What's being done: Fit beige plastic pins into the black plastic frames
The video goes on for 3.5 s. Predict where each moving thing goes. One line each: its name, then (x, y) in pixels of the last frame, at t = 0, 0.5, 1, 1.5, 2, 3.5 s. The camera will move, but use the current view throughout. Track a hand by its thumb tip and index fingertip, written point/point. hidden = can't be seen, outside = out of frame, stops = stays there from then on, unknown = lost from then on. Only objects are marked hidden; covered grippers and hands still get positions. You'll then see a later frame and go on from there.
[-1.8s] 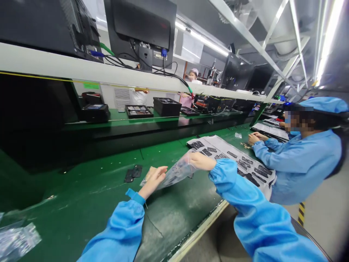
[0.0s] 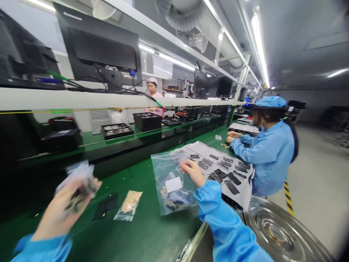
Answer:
large clear zip bag with white label: (173, 183) (198, 132) hidden hidden hidden hidden
small clear plastic pouch: hidden hidden hidden (76, 237) (76, 222) (32, 254)
right hand: (181, 163)/(179, 166) (204, 128)/(204, 126) (171, 162)/(169, 157) (78, 243)/(77, 240) (86, 221)/(75, 225) (35, 245)/(48, 249)

